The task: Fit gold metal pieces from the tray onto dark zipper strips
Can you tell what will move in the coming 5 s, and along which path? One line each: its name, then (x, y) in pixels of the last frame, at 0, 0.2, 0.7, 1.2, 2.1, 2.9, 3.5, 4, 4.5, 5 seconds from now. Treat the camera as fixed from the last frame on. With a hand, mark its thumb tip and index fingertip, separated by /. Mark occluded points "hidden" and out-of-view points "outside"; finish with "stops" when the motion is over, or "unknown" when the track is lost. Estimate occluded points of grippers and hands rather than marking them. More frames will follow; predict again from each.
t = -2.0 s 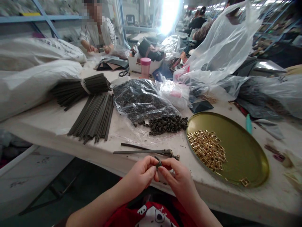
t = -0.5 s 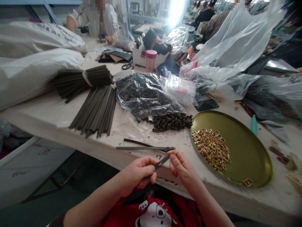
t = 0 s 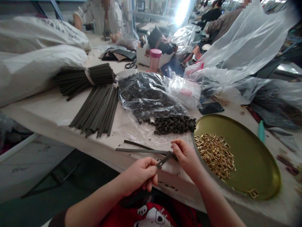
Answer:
dark zipper strip: (160, 165) (158, 160) (154, 163) (154, 170) (169, 160) (170, 159) (170, 164) (174, 165) (174, 171) (176, 179)
small dark loop: (159, 166) (159, 160) (155, 161) (156, 168) hidden hidden hidden hidden hidden hidden
small dark loop: hidden hidden (177, 129) (180, 142) (178, 155) (178, 154) hidden hidden hidden hidden
left hand: (157, 170)/(159, 172) (155, 167)/(159, 165) (152, 169)/(158, 165) (155, 172)/(161, 173) (168, 163)/(171, 173) (165, 163)/(171, 172) (167, 170)/(171, 178) (171, 170)/(174, 179) (171, 177)/(173, 188) (174, 185)/(176, 198)
right hand: (173, 146)/(170, 145) (175, 135)/(173, 129) (179, 133)/(176, 128) (181, 142)/(182, 143) (182, 154)/(179, 151) (181, 153)/(177, 151) (176, 155)/(172, 162) (179, 158)/(170, 161) (179, 164)/(170, 169) (181, 171)/(172, 176)

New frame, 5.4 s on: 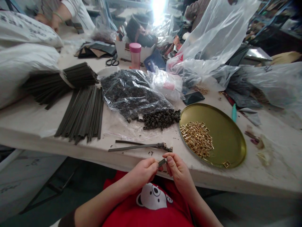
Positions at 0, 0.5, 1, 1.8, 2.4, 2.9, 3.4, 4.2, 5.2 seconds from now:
dark zipper strip: (161, 163) (158, 164) (159, 165) (161, 171) (159, 170) (158, 169) (158, 169) (158, 169) (160, 167)
left hand: (160, 164)/(158, 173) (162, 160)/(164, 165) (163, 162)/(164, 167) (157, 183)/(168, 177) (162, 180)/(170, 171) (162, 177)/(168, 163) (163, 176)/(168, 162) (161, 176)/(167, 161) (159, 167)/(158, 173)

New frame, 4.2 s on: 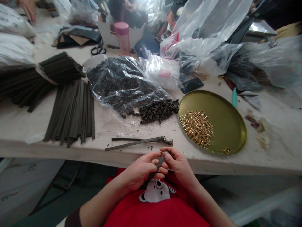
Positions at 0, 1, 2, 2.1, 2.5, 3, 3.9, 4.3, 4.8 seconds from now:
left hand: (162, 173)/(167, 156) (159, 163)/(158, 169) (157, 177)/(164, 169) (156, 179)/(165, 170) (154, 181)/(166, 169) (155, 182)/(165, 169) stops

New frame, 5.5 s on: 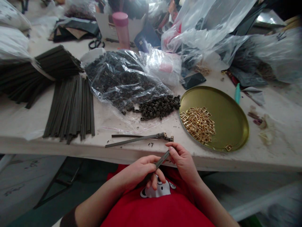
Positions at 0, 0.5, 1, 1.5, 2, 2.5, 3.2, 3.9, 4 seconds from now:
dark zipper strip: (160, 161) (163, 163) (163, 165) (164, 166) (164, 165) (161, 156) (161, 159) (159, 156) (160, 155)
left hand: (159, 170)/(168, 165) (159, 172)/(168, 165) (157, 182)/(170, 168) (157, 183)/(171, 168) (158, 181)/(171, 167) (159, 153)/(165, 166) (159, 162)/(160, 169) (157, 160)/(161, 163) (158, 158)/(160, 164)
right hand: (169, 147)/(166, 146) (181, 142)/(177, 140) (183, 142)/(180, 140) (184, 143)/(180, 140) (183, 142)/(180, 140) (172, 150)/(165, 148) (169, 153)/(164, 153) (170, 149)/(169, 150) (168, 150)/(168, 152)

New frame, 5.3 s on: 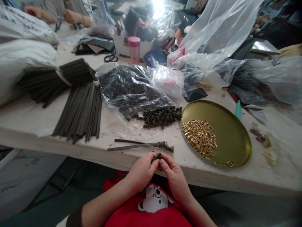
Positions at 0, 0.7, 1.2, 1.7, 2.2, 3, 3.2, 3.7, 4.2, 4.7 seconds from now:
dark zipper strip: (155, 158) (151, 163) (157, 162) (155, 170) (162, 163) (154, 141) (157, 143) (151, 144) stops
small dark loop: (159, 156) (164, 157) (159, 160) (157, 169) (158, 164) (152, 144) (156, 144) (151, 145) hidden hidden
gold metal buckle: hidden hidden hidden hidden hidden hidden (184, 121) (173, 133) (156, 153) (157, 151)
left hand: (158, 160)/(159, 161) (154, 161)/(162, 166) (158, 165)/(160, 174) (156, 172)/(157, 183) (155, 168)/(157, 178) (153, 146)/(154, 155) (157, 147)/(155, 158) (154, 150)/(153, 160) (155, 154)/(154, 157) (158, 151)/(155, 158)
right hand: (160, 161)/(157, 155) (166, 158)/(167, 155) (162, 160)/(158, 155) (159, 169)/(155, 166) (161, 166)/(160, 163) (178, 133)/(175, 132) (185, 123)/(183, 122) (177, 131)/(175, 131) (158, 154)/(158, 153) (161, 157)/(156, 156)

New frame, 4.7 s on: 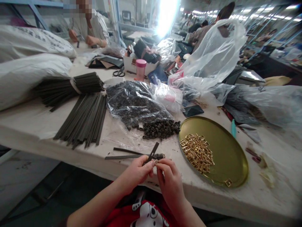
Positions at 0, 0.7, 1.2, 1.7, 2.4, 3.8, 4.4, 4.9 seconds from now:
dark zipper strip: (151, 156) (148, 161) (148, 163) (153, 166) (151, 165) (150, 169) stops
gold metal buckle: (155, 162) (152, 173) (152, 173) (155, 171) (153, 173) (154, 169) stops
left hand: (156, 162)/(153, 170) (153, 169)/(149, 175) (151, 170)/(147, 175) (152, 172)/(151, 177) (152, 170)/(150, 176) (154, 172)/(150, 180) (153, 173)/(150, 181) (153, 171)/(150, 178)
right hand: (159, 168)/(154, 168) (153, 173)/(154, 176) (154, 172)/(152, 173) (155, 174)/(154, 173) (154, 181)/(153, 175) (154, 171)/(153, 164) (155, 168)/(155, 161) (155, 170)/(157, 169)

